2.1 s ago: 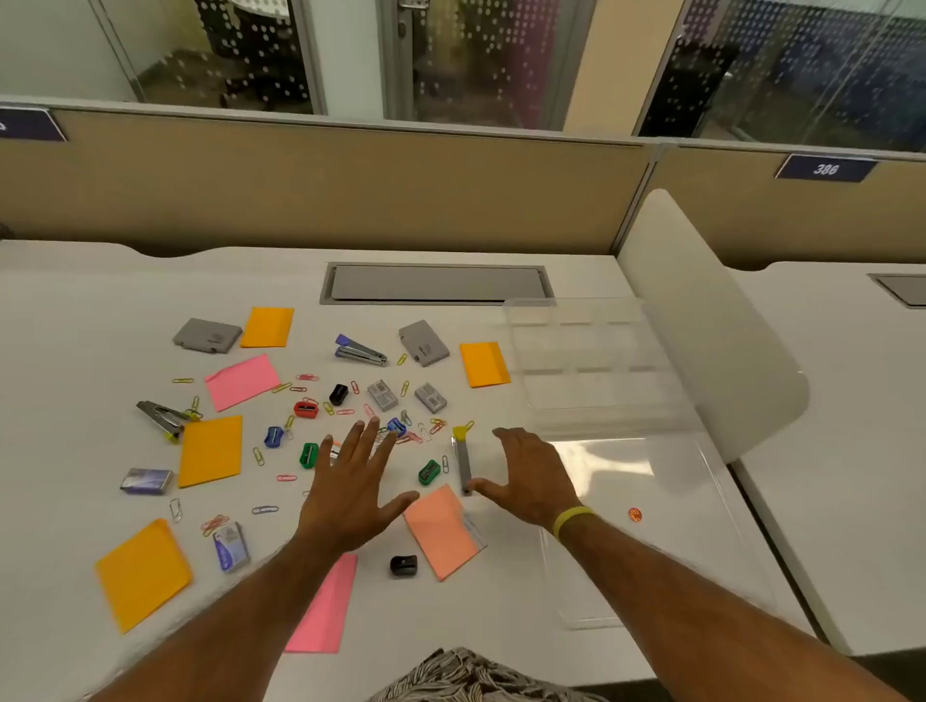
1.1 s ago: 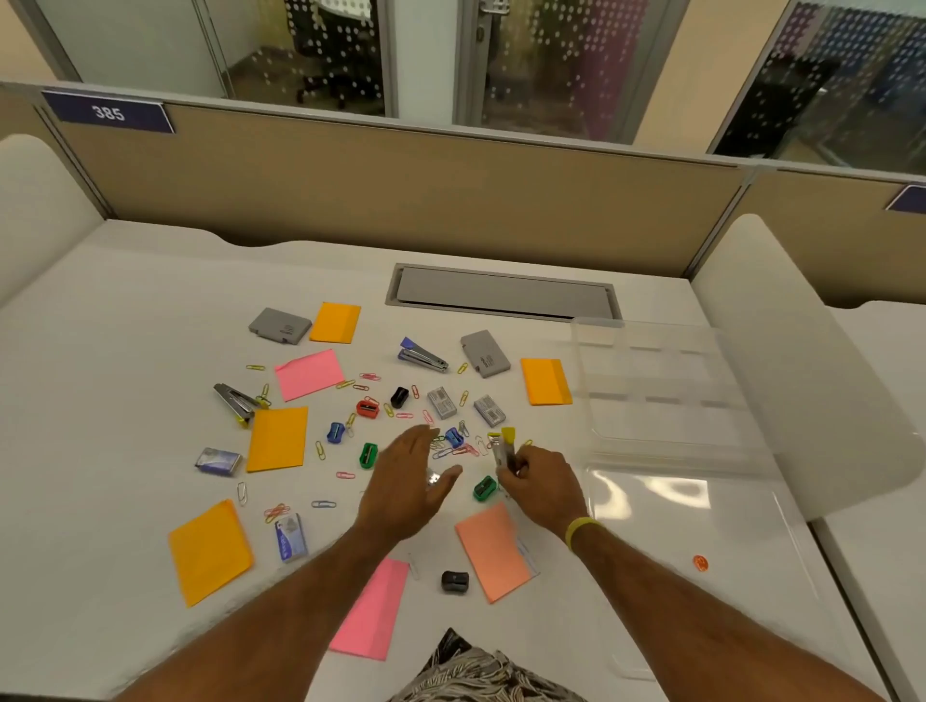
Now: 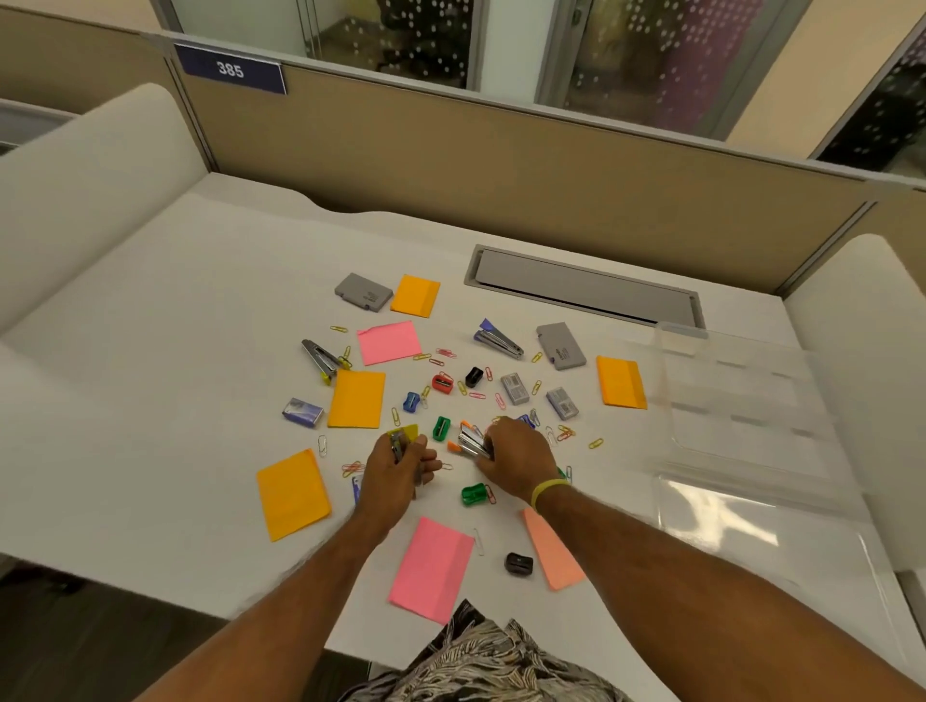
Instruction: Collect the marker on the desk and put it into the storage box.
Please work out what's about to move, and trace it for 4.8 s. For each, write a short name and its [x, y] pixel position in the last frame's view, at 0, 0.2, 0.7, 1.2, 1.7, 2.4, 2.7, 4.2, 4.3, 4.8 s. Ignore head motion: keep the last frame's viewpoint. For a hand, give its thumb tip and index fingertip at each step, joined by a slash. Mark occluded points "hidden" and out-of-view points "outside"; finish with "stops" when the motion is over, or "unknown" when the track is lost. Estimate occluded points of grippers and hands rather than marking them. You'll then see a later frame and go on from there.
yellow-tipped stapler: [401, 443] [401, 441] [434, 432] [431, 389] [418, 383] [403, 378] [362, 402] [254, 434] [261, 431] [329, 428]
orange-tipped stapler: [472, 443] [471, 440] [454, 440] [448, 395] [432, 389] [418, 380] [379, 400] [269, 428] [276, 425] [345, 425]
blue-tipped stapler: [498, 340] [498, 340] [498, 340] [498, 340] [493, 338] [433, 369] [394, 393] [290, 425] [299, 423] [363, 426]
yellow-tipped stapler: [321, 360] [321, 360] [321, 360] [321, 360] [321, 360] [321, 360] [321, 360] [320, 347] [337, 352] [416, 398]
left hand: [418, 437]/[421, 440] [419, 431]/[422, 436] [441, 421]/[454, 419] [446, 385]/[456, 383] [430, 376]/[437, 373] [412, 370]/[421, 367] [392, 388]/[391, 389] [291, 411]/[284, 413] [298, 411]/[291, 409] [372, 419]/[366, 408]
right hand: [478, 453]/[490, 443] [474, 453]/[487, 452] [455, 440]/[453, 452] [459, 387]/[457, 398] [498, 344]/[504, 337] [430, 373]/[438, 375] [396, 400]/[401, 402] [319, 358]/[331, 347] [333, 364]/[341, 349] [419, 415]/[420, 393]

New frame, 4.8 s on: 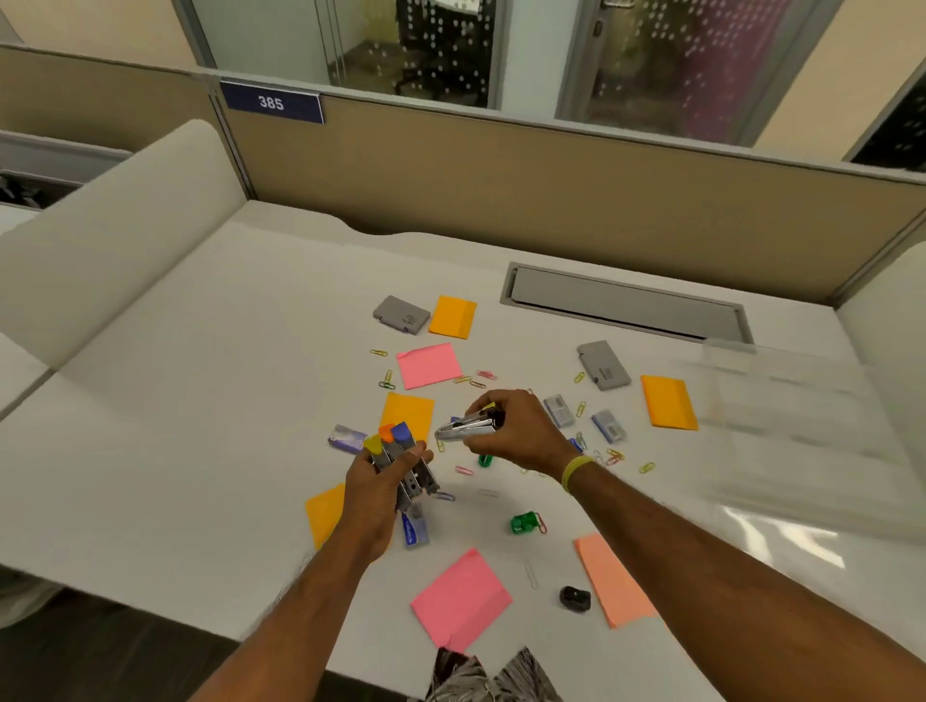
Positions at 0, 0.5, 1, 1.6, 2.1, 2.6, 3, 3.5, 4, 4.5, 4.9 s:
yellow-tipped stapler: [382, 459] [510, 476] [589, 475] [663, 468] [748, 395] [748, 364] [727, 387] [730, 389] [716, 380] stops
orange-tipped stapler: [398, 456] [527, 478] [605, 485] [680, 482] [754, 408] [754, 369] [735, 388] [738, 388] [728, 380] stops
blue-tipped stapler: [414, 456] [546, 482] [621, 499] [696, 493] [768, 414] [763, 374] [743, 393] [746, 387] stops
yellow-tipped stapler: [467, 427] [578, 481] [640, 496] [706, 491] [777, 412] [769, 387] [749, 399] [752, 391] stops
left hand: [424, 449]/[416, 437] [556, 481]/[548, 463] [632, 484]/[634, 477] [711, 470]/[728, 470] [779, 384]/[788, 401] [774, 356]/[764, 368] [751, 361]/[739, 369] [747, 354]/[726, 332] [721, 358]/[691, 362] [710, 443]/[659, 399] [623, 525]/[574, 455]
right hand: [472, 446]/[471, 422] [570, 492]/[593, 484] [621, 439]/[631, 482] [688, 426]/[675, 456] [763, 356]/[761, 388] [778, 325]/[747, 349] [750, 338]/[726, 360] [770, 345]/[753, 362] [805, 381]/[786, 385] [695, 455]/[720, 408] [636, 526]/[666, 462]

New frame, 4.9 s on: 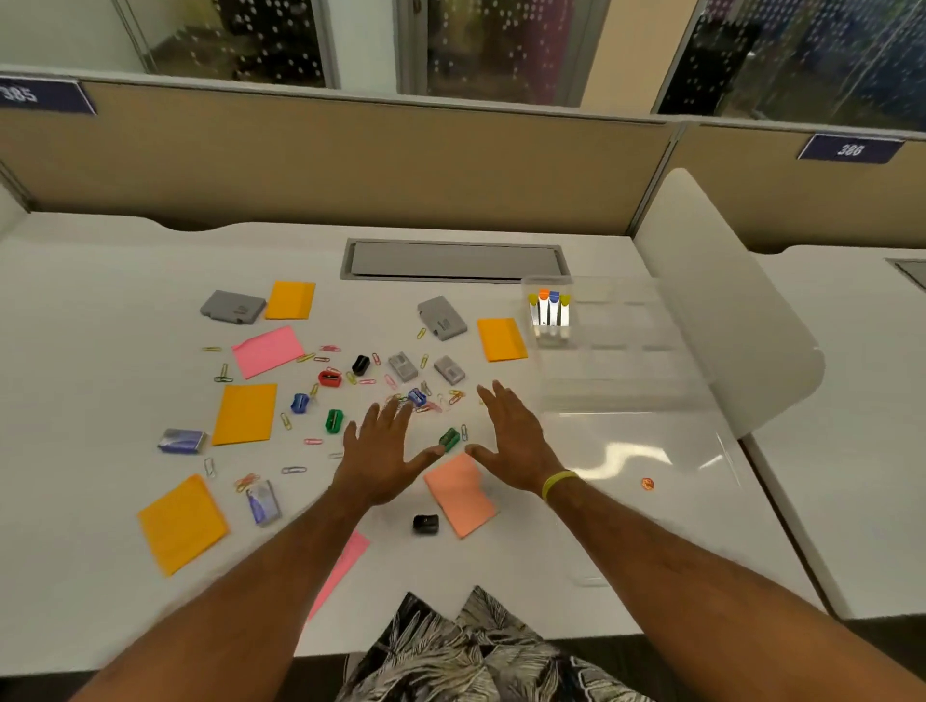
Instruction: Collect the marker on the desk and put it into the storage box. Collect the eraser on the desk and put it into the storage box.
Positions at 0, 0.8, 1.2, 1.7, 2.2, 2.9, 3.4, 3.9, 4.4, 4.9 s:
black pencil sharpener: [425, 524] [424, 519] [393, 458] [370, 459] [346, 459] hidden hidden hidden hidden hidden
green pencil sharpener: [449, 439] [449, 439] [449, 439] [449, 439] [400, 437] [309, 462] [331, 468] [330, 449] [303, 451] [283, 451]
green pencil sharpener: [373, 471] [373, 471] [373, 471] [373, 471] [373, 471] [372, 472] [336, 454] [337, 453] [306, 458] [285, 456]
blue pencil sharpener: [417, 397] [417, 397] [417, 397] [417, 397] [417, 397] [417, 397] [417, 397] [417, 396] [417, 396] [383, 401]
left hand: [442, 446]/[408, 399] [400, 474]/[388, 433] [382, 427]/[398, 428] [357, 427]/[378, 433] [336, 430]/[356, 431] [292, 436]/[317, 439] [325, 441]/[348, 439] [325, 424]/[340, 431] [296, 422]/[307, 438] [274, 423]/[284, 437]
right hand: [467, 447]/[485, 386] [410, 522]/[411, 494] [371, 461]/[380, 434] [417, 449]/[423, 427] [384, 445]/[390, 417] [368, 476]/[356, 450] [335, 458]/[338, 445] [395, 410]/[401, 409] [407, 397]/[419, 389] [364, 386]/[368, 394]

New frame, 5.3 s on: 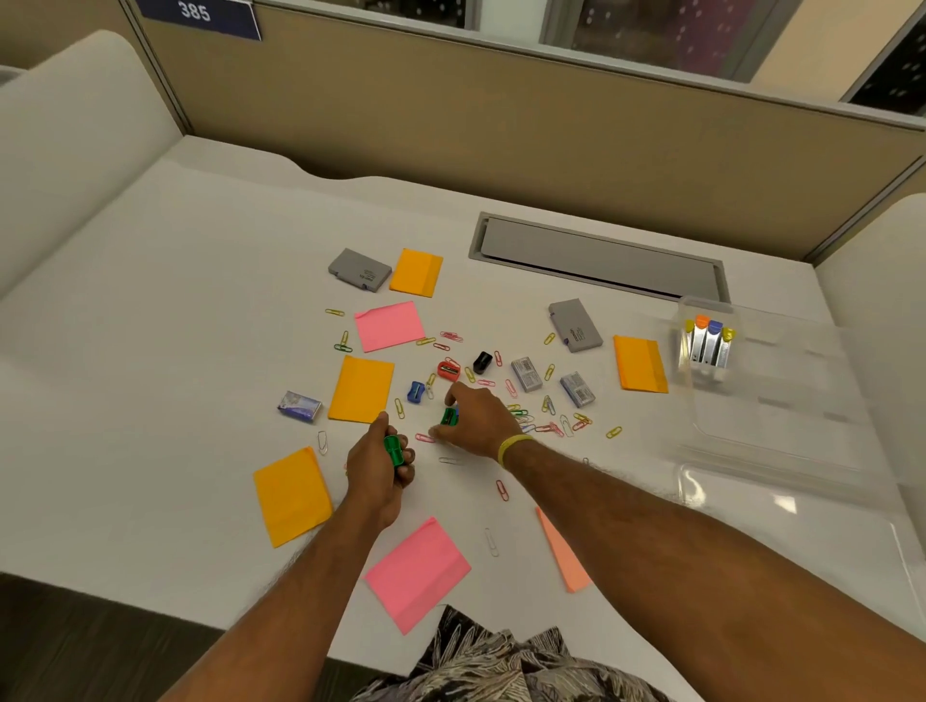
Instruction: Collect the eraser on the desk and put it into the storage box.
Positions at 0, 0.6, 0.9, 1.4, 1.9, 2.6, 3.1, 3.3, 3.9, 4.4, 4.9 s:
green pencil sharpener: [392, 447] [399, 439] [401, 432] [400, 431] [452, 419] hidden hidden hidden [758, 344] stops
green pencil sharpener: [396, 457] [403, 448] [405, 441] [404, 439] [459, 428] hidden hidden hidden hidden [776, 366] [776, 366]
green pencil sharpener: [450, 417] [496, 381] [498, 386] [502, 394] [506, 403] hidden hidden hidden [764, 344] stops
blue pencil sharpener: [509, 406] [508, 392] [511, 352] hidden hidden hidden hidden hidden [800, 345] [755, 355] [755, 355]
left hand: [386, 415]/[397, 435] [394, 404]/[406, 422] [396, 399]/[408, 415] [396, 395]/[408, 411] [453, 390]/[467, 400] [629, 408]/[643, 408] [800, 394]/[768, 377] [864, 371]/[814, 348] [742, 314]/[730, 305] [728, 333]/[718, 324] [687, 379]/[659, 354]
right hand: [432, 428]/[449, 404] [498, 369]/[486, 373] [490, 348]/[494, 362] [474, 366]/[488, 352] [491, 383]/[490, 378] [644, 404]/[637, 405] [725, 409]/[772, 388] [800, 363]/[871, 341] [822, 323]/[812, 325] [843, 341]/[831, 337] [711, 393]/[728, 370]

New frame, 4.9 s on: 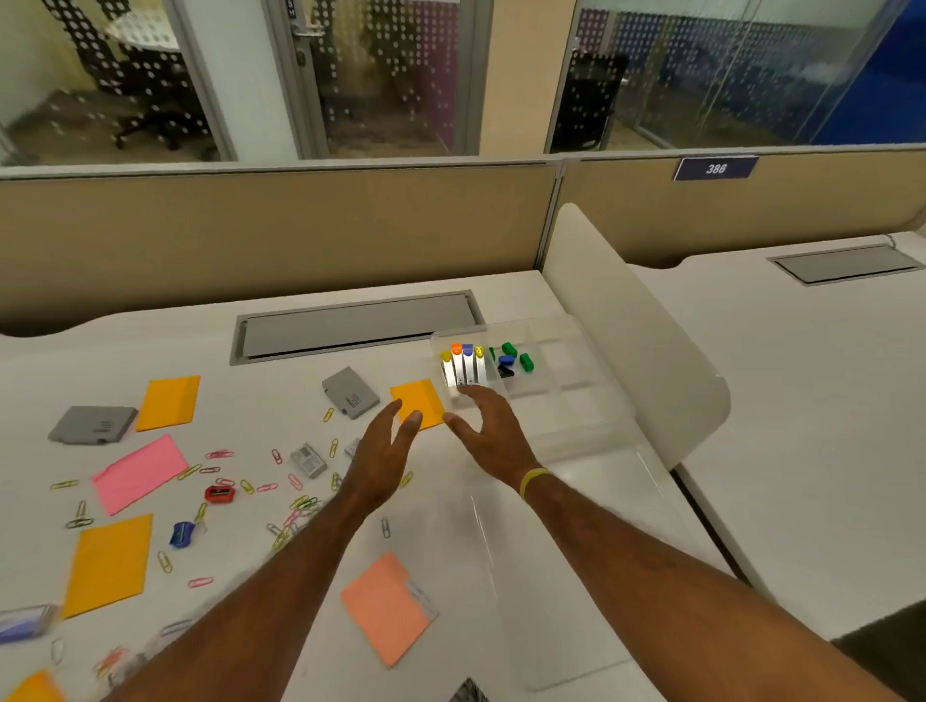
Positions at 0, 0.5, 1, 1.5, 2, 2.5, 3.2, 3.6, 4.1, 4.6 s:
blue pencil sharpener: [182, 534] [182, 534] [182, 534] [179, 536] [196, 526] [188, 512] [299, 546] [406, 508] hidden hidden
red pencil sharpener: [220, 494] [220, 494] [220, 494] [218, 493] [226, 495] [225, 489] hidden hidden hidden [518, 342]
left hand: [414, 414]/[399, 398] [330, 538]/[303, 497] [209, 613]/[197, 554] [179, 545]/[156, 518] [190, 521]/[180, 506] [191, 513]/[177, 498] [265, 545]/[260, 532] [355, 521]/[344, 496] [426, 459]/[413, 432] [432, 453]/[420, 432]
right hand: [445, 416]/[460, 388] [342, 537]/[357, 460] [247, 591]/[256, 511] [202, 505]/[216, 475] [206, 490]/[218, 478] [211, 483]/[210, 478] [282, 528]/[273, 536] [387, 483]/[386, 487] [496, 389]/[497, 379] [513, 355]/[508, 344]

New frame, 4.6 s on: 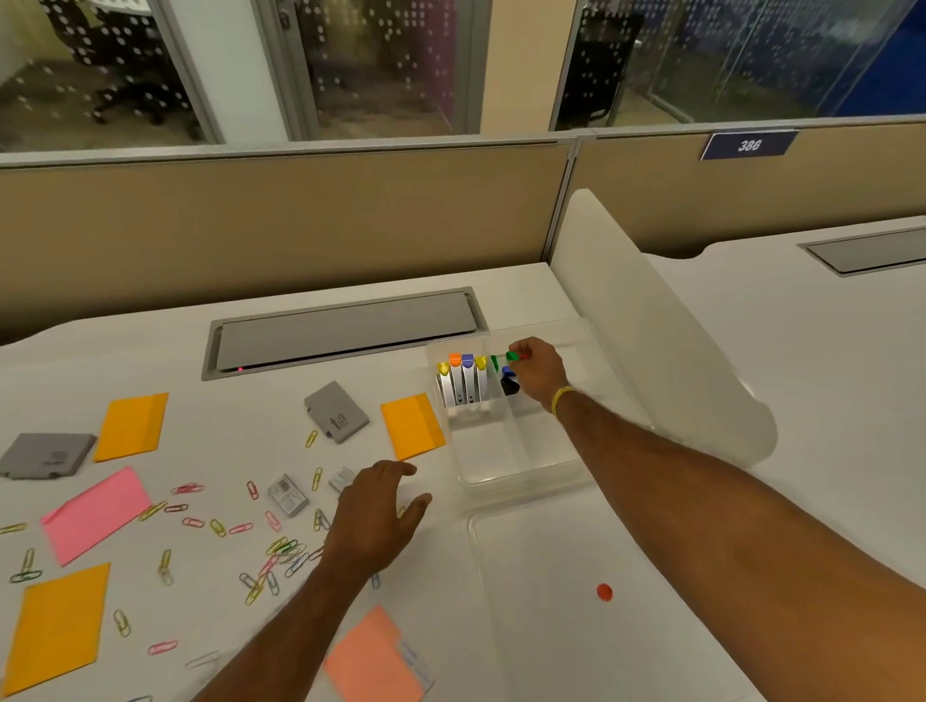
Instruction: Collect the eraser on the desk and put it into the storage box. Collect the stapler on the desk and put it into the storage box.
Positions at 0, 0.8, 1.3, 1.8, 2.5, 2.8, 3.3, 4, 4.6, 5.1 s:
red pencil sharpener: [525, 352] [513, 372] stops
blue and white eraser: outside outside outside outside outside outside outside outside [5, 668] [149, 591]
blue and white eraser: outside outside outside outside outside outside outside outside [25, 653] [153, 578]
left hand: [426, 491]/[413, 464] [422, 541]/[386, 492] [343, 634]/[298, 557] outside/[202, 622] outside outside outside outside outside/[13, 633] [128, 583]/[141, 564]
right hand: [519, 368]/[513, 355] [444, 468]/[470, 399] [345, 589]/[362, 491] [266, 658]/[278, 552] outside/[124, 681] outside outside outside outside [232, 545]/[250, 515]

